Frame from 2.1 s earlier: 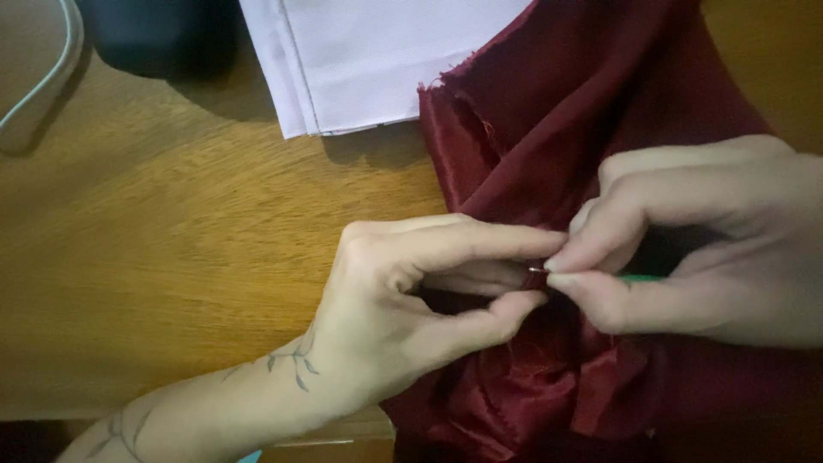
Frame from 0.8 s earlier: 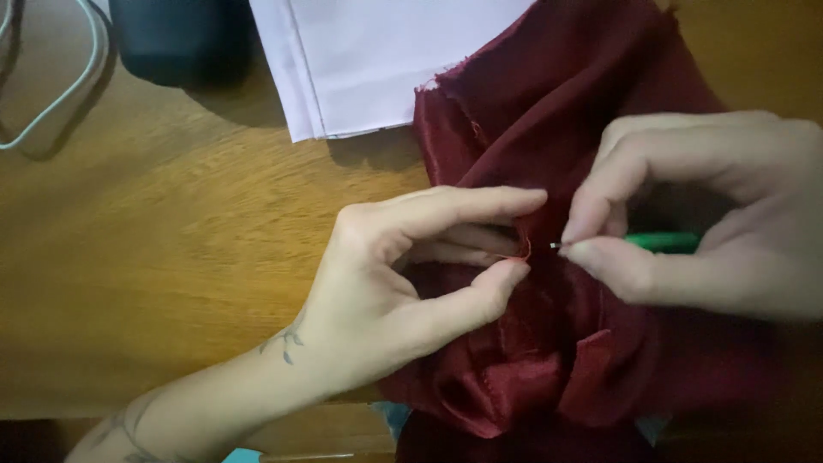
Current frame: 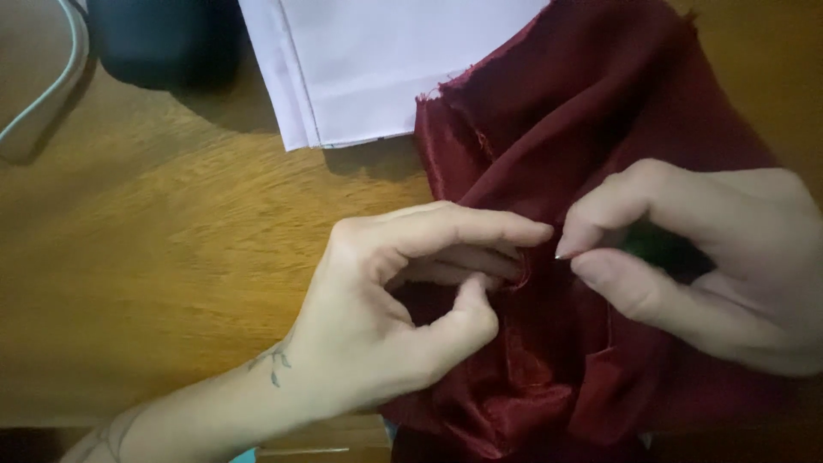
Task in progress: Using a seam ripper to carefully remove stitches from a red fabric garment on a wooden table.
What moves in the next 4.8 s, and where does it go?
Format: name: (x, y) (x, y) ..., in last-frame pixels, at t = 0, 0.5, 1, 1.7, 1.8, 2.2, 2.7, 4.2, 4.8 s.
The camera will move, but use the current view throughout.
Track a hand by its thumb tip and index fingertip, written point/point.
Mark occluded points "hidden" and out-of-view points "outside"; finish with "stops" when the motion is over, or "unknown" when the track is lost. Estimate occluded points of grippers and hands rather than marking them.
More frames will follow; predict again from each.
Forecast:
dark red satin garment: (572, 212) (574, 219) (571, 212) (599, 238) (599, 217) (536, 196) (630, 156) (636, 148) (624, 155)
green-handled seam ripper: (637, 244) (639, 247) (643, 241) (586, 194) (579, 188) (554, 166) (710, 244) hidden (677, 283)
left hand: (481, 290)/(543, 236) (541, 326)/(536, 241) (510, 301)/(542, 235) (528, 258)/(538, 141) (533, 256)/(550, 99) (520, 230)/(537, 140) (580, 260)/(635, 166) (588, 277)/(609, 174) (586, 278)/(619, 203)
right hand: (584, 266)/(567, 251) (580, 259)/(563, 250) (592, 248)/(562, 244) (683, 164)/(738, 140) (697, 169)/(732, 142) (559, 170)/(545, 170) (631, 263)/(623, 240) (733, 264)/(622, 271) (609, 287)/(604, 260)

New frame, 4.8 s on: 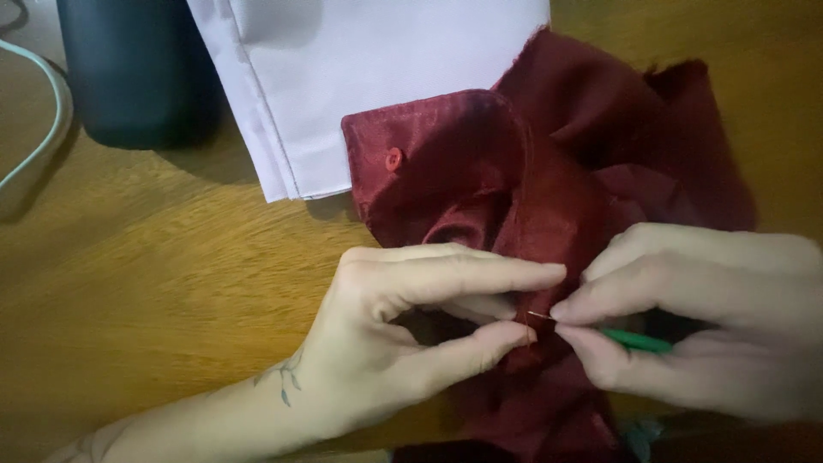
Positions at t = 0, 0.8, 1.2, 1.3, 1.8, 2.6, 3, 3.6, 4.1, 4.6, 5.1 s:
dark red satin garment: (559, 219) (558, 224) (553, 226) (551, 227) (552, 226) (552, 228) stops
green-handled seam ripper: (617, 336) (609, 329) (621, 333) (627, 340) (629, 335) (607, 324) (612, 339) (628, 333) (616, 318) (609, 318) (606, 319)
left hand: (529, 339)/(550, 271) (531, 336)/(553, 276) (526, 332)/(549, 270) (526, 333)/(549, 276) (525, 333)/(547, 265) (533, 340)/(551, 273) (524, 330)/(548, 281) (515, 319)/(540, 266) (533, 340)/(549, 259) (534, 341)/(550, 269) (529, 335)/(551, 269)
right hand: (560, 338)/(551, 315) (556, 331)/(545, 320) (567, 344)/(564, 327) (571, 351)/(571, 335) (570, 337)/(576, 327) (556, 335)/(551, 318) (561, 357)/(560, 345) (570, 354)/(572, 343) (559, 321)/(562, 305) (552, 321)/(554, 307) (554, 328)/(556, 315)

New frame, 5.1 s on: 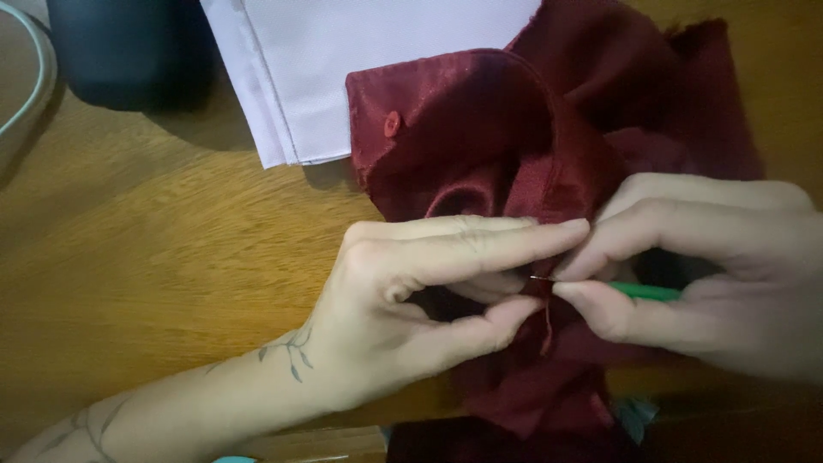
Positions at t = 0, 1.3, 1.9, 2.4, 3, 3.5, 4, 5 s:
green-handled seam ripper: (617, 288) (619, 284) (622, 285) (619, 285) (629, 333) (639, 307) (626, 284) (632, 317)
left hand: (538, 304)/(565, 231) (534, 295)/(566, 231) (539, 299)/(567, 229) (541, 303)/(569, 230) (520, 289)/(571, 247) (517, 286)/(563, 224) (537, 304)/(569, 223) (523, 296)/(580, 253)
right hand: (562, 298)/(564, 285) (559, 282)/(578, 276) (560, 282)/(578, 277) (558, 289)/(572, 275) (569, 353)/(575, 338) (579, 328)/(585, 318) (561, 276)/(578, 273) (567, 329)/(578, 318)

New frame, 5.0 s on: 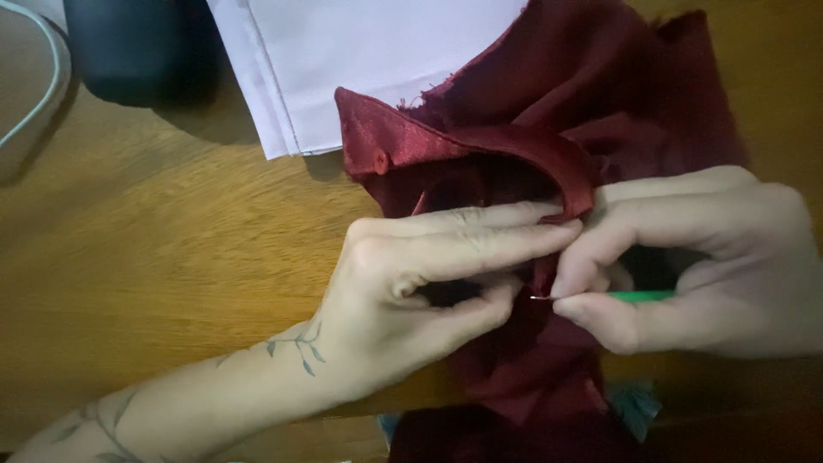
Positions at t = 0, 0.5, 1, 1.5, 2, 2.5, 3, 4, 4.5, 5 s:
dark red satin garment: (553, 186) (544, 185) (551, 197) (542, 199) (550, 194) (549, 196) stops
green-handled seam ripper: (617, 296) (644, 314) (612, 309) (617, 290) (622, 273) (626, 256) (626, 262) (627, 252) (621, 260) (617, 265)
left hand: (513, 278)/(564, 232) (512, 274)/(564, 223) (517, 275)/(544, 190) (529, 286)/(542, 182) (526, 271)/(518, 145) (524, 257)/(526, 184) (526, 264)/(526, 186) (521, 260)/(531, 178) (525, 264)/(538, 184) (525, 265)/(537, 185)
right hand: (555, 310)/(566, 299) (576, 334)/(593, 325) (608, 310)/(625, 302) (719, 231)/(666, 230) (598, 252)/(577, 218) (566, 250)/(555, 231) (557, 251)/(552, 246) (560, 257)/(541, 232) (556, 254)/(562, 281) (556, 253)/(548, 239)

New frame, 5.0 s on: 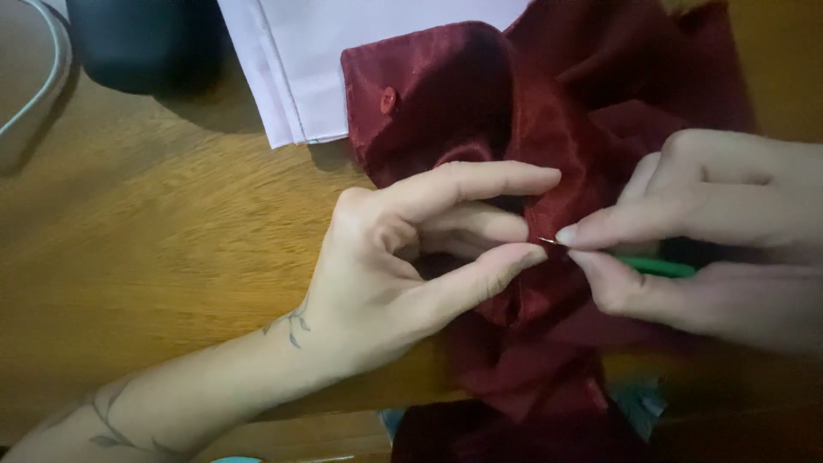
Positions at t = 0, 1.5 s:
green-handled seam ripper: (628, 261) (610, 219)
right hand: (564, 248)/(557, 234) (596, 235)/(577, 196)

